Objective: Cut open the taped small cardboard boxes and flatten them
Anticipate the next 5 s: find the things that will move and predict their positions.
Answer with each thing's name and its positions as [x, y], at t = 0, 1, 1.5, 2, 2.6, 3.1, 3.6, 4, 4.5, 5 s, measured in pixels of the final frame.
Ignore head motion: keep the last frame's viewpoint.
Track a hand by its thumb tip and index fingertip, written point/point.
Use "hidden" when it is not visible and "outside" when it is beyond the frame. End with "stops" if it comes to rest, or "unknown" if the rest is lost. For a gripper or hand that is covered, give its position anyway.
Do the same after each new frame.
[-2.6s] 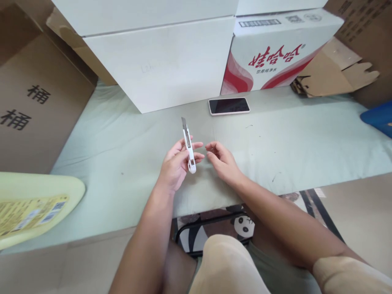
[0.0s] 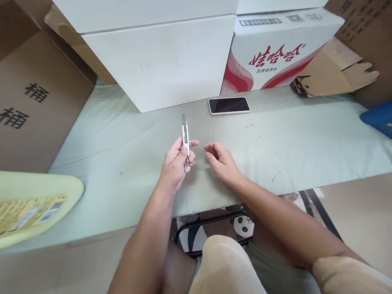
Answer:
white utility knife: [186, 144] [186, 144] [182, 141] [165, 133] [162, 130] [166, 126] [160, 128] [158, 128] [164, 130] [163, 132]
left hand: [195, 143]/[192, 143] [193, 144]/[189, 141] [188, 143]/[178, 140] [150, 134]/[167, 131] [161, 145]/[164, 124] [167, 144]/[168, 121] [166, 150]/[165, 126] [166, 156]/[164, 126] [167, 158]/[158, 123] [163, 154]/[157, 122]
right hand: [207, 154]/[203, 152] [204, 159]/[200, 156] stops

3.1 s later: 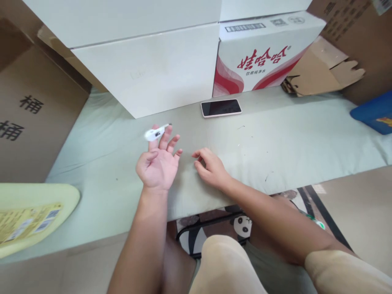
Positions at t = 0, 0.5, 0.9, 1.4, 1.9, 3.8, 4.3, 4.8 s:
white utility knife: [157, 133] [151, 135] [149, 136] [155, 136] [154, 139] [54, 177] [91, 153] [131, 129]
small taped brown cardboard box: [77, 63] [77, 63] [77, 63] [77, 63] [77, 63] [67, 135] [180, 161] [194, 154]
left hand: [158, 151]/[159, 128] [158, 156]/[156, 132] [158, 162]/[155, 133] [158, 164]/[150, 130] [155, 160]/[148, 129] [65, 176]/[63, 170] unknown
right hand: [196, 163]/[191, 160] [196, 163]/[192, 160] [196, 163]/[192, 160] [196, 163]/[192, 160] [196, 164]/[192, 161] [105, 130]/[111, 136] [253, 151]/[240, 162] [247, 151]/[219, 120]

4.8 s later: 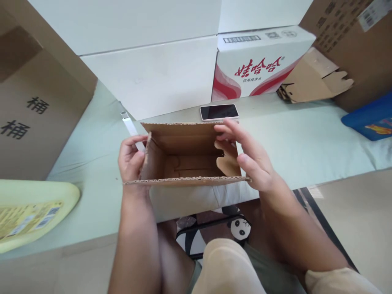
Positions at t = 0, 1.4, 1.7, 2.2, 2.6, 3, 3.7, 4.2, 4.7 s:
white utility knife: [132, 131] [171, 139] [199, 143] [235, 131] [221, 131] [220, 130] [269, 120] [263, 124] [254, 127]
small taped brown cardboard box: [191, 155] [196, 157] [205, 153] [197, 155] [200, 156] [199, 155] [203, 153] [201, 153] [198, 152]
left hand: [146, 146]/[137, 140] [167, 152]/[177, 150] [184, 158]/[196, 158] [184, 158]/[175, 137] [183, 157]/[179, 142] [184, 157]/[181, 144] [177, 153]/[176, 148] [173, 153]/[171, 148] [173, 155]/[167, 144]
right hand: [239, 153]/[214, 124] [214, 154]/[206, 150] [192, 170]/[180, 141] [227, 138]/[236, 126] [224, 142]/[227, 129] [223, 142]/[225, 129] [268, 131]/[274, 119] [258, 128]/[263, 121] [238, 136]/[246, 126]

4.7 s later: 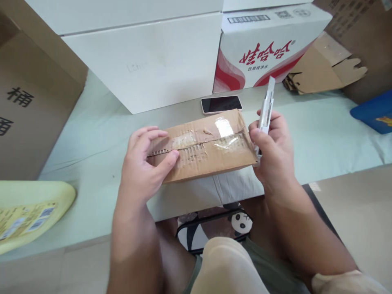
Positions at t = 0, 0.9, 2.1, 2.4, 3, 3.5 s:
white utility knife: [265, 119] [268, 122] [251, 146] [246, 148] stops
small taped brown cardboard box: [201, 148] [199, 147] [195, 148] [191, 150] stops
left hand: [174, 151]/[167, 139] [167, 148]/[167, 142] [160, 140]/[159, 139] [177, 143]/[165, 125] [172, 147]/[165, 133] [173, 148]/[163, 137]
right hand: [247, 129]/[255, 118] [249, 133]/[255, 123] [234, 154]/[220, 160] [225, 158]/[214, 167] [224, 155]/[217, 165] [224, 152]/[220, 163]

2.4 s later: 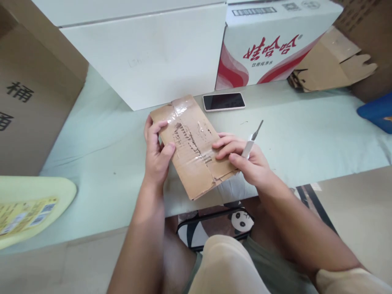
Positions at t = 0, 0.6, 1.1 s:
left hand: [178, 140]/[166, 121] [173, 144]/[166, 130] [175, 146]/[164, 134]

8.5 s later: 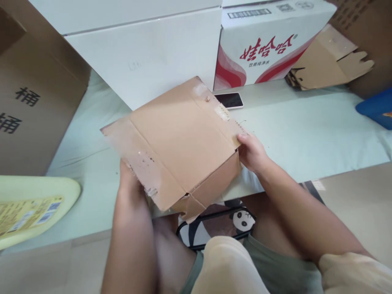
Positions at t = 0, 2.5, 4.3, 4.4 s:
small taped brown cardboard box: [179, 147] [321, 62] hidden hidden
left hand: [142, 136]/[144, 140] [169, 133]/[176, 138] [95, 150]/[103, 155] [82, 158]/[87, 161]
right hand: [234, 133]/[221, 130] [304, 91]/[308, 89] unknown

